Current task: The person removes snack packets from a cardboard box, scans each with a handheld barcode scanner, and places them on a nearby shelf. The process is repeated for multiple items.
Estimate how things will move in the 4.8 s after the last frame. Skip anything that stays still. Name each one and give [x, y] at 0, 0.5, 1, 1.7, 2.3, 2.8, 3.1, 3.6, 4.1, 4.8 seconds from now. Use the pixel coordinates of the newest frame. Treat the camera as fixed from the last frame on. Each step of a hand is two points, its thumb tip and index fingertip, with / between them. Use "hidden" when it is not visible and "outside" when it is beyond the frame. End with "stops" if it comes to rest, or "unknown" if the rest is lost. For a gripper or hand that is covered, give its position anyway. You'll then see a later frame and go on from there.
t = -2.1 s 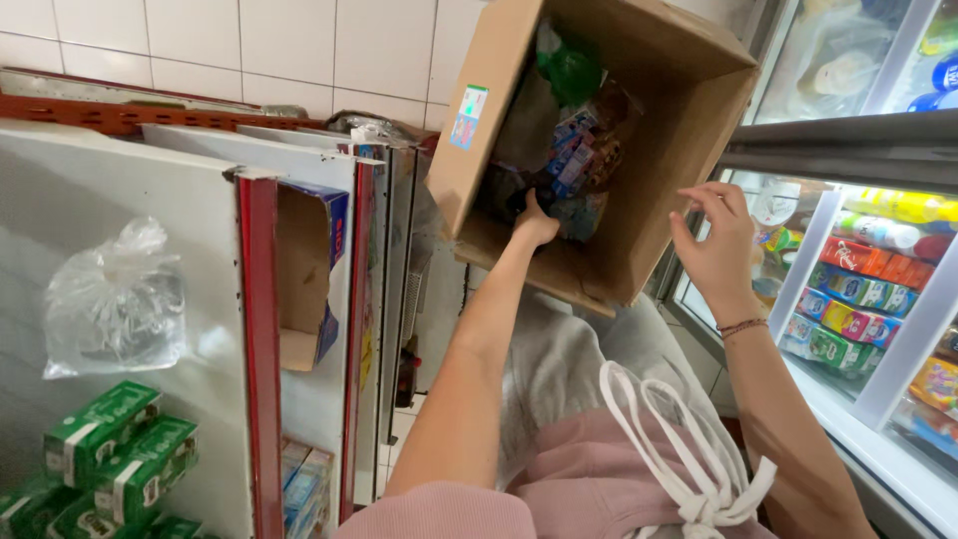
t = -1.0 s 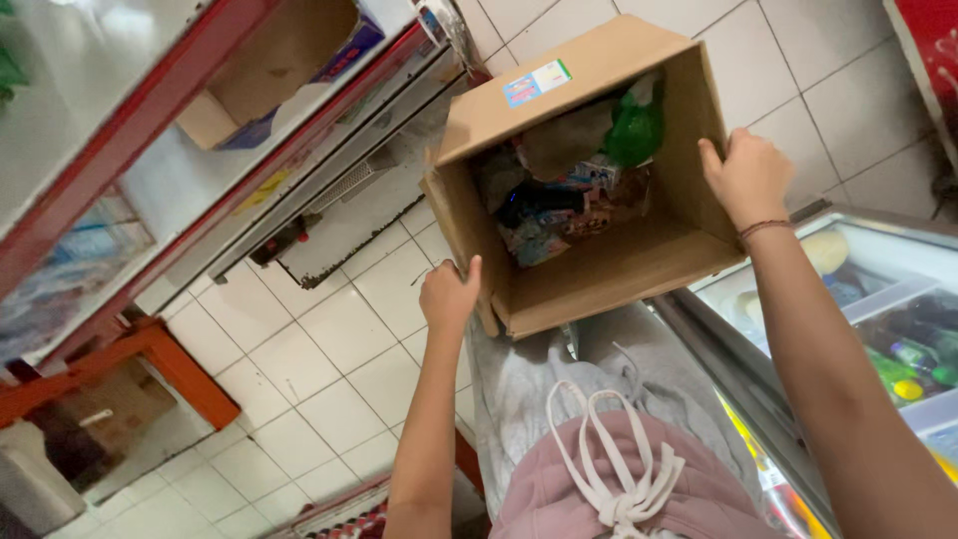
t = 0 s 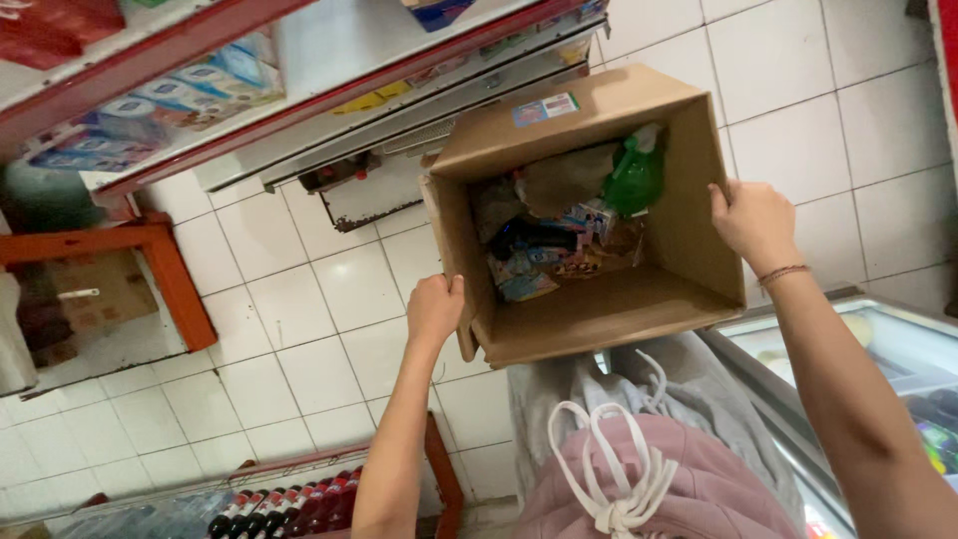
open cardboard box: [581, 222] [482, 255] [455, 267] [452, 251] [442, 270] [390, 290] [358, 291] [340, 281] [311, 266] [323, 243]
black handheld barcode scanner: [530, 237] [449, 269] [427, 288] [416, 281] [433, 309] [381, 339] [354, 341] [349, 318] [312, 294] [327, 263]
left hand: [459, 275]/[449, 298] [380, 321]/[375, 345] [363, 340]/[361, 363] [364, 336]/[365, 356] [397, 378]/[412, 394] [370, 393]/[382, 402] [341, 390]/[350, 400] [328, 363]/[337, 375] [318, 335]/[328, 342] [338, 301]/[347, 306]
right hand: [710, 188]/[721, 201] [597, 203]/[614, 215] [561, 204]/[585, 217] [565, 175]/[585, 185] [507, 141]/[539, 135] [438, 175]/[461, 163] [404, 185]/[423, 172] [369, 175]/[390, 165] [343, 188]/[358, 179] [345, 182]/[352, 176]

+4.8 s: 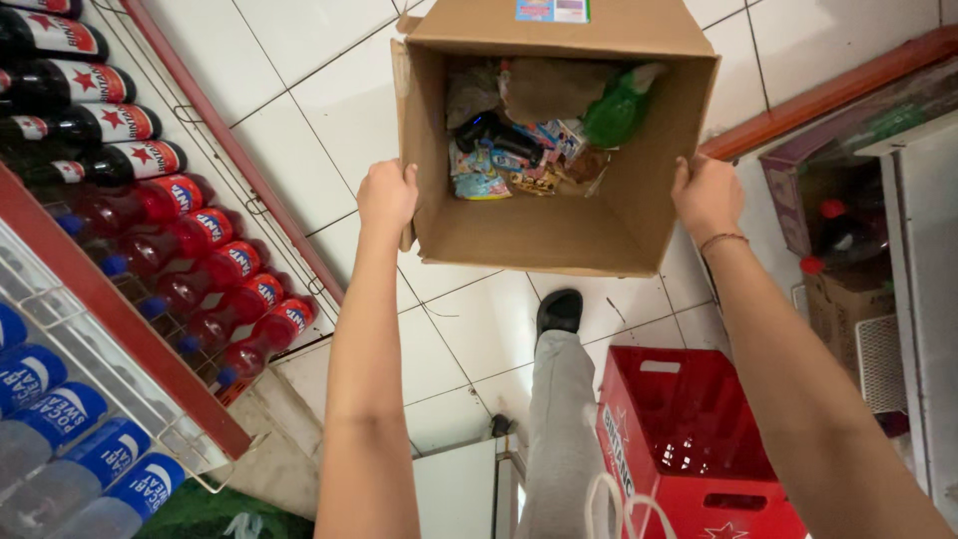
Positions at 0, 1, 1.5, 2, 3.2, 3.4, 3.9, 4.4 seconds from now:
open cardboard box: [551, 135] [498, 159] stops
red Bintang crate: [696, 449] [696, 449] [696, 449] [696, 449] [683, 465] [684, 462] [627, 430] [587, 419]
black handheld barcode scanner: [497, 136] [458, 163] [458, 163] [458, 163] hidden hidden hidden hidden
left hand: [412, 165]/[403, 180] [519, 248]/[505, 249] [814, 476]/[810, 457] outside [785, 494]/[842, 481] [778, 482]/[828, 465] [705, 433]/[758, 408] [663, 427]/[681, 381]
right hand: [679, 162]/[688, 172] [702, 245]/[709, 250] [864, 439]/[860, 443] outside outside/[694, 535] outside/[694, 535] [670, 522]/[650, 512] [646, 526]/[621, 515]

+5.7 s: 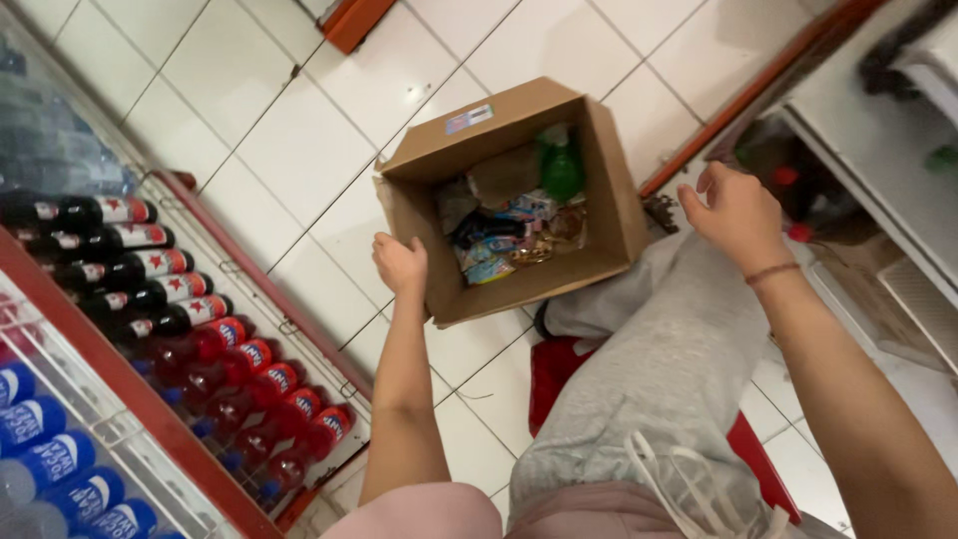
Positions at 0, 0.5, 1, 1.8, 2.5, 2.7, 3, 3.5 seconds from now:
open cardboard box: [509, 205] [512, 207] [522, 196] [549, 132] [651, 277] [706, 305] [808, 346] [888, 410]
black handheld barcode scanner: [485, 228] [462, 216] [456, 218] [251, 429] hidden hidden hidden hidden
left hand: [414, 239]/[388, 241] [414, 245]/[412, 257] [407, 216]/[404, 230] [184, 101]/[165, 158] [45, 358]/[69, 374] [140, 400]/[186, 372] [358, 394]/[323, 342] [804, 298]/[630, 302]
right hand: [680, 191]/[705, 193] [613, 203]/[635, 208] [633, 187]/[647, 191] [818, 178]/[815, 216] outside outside outside outside

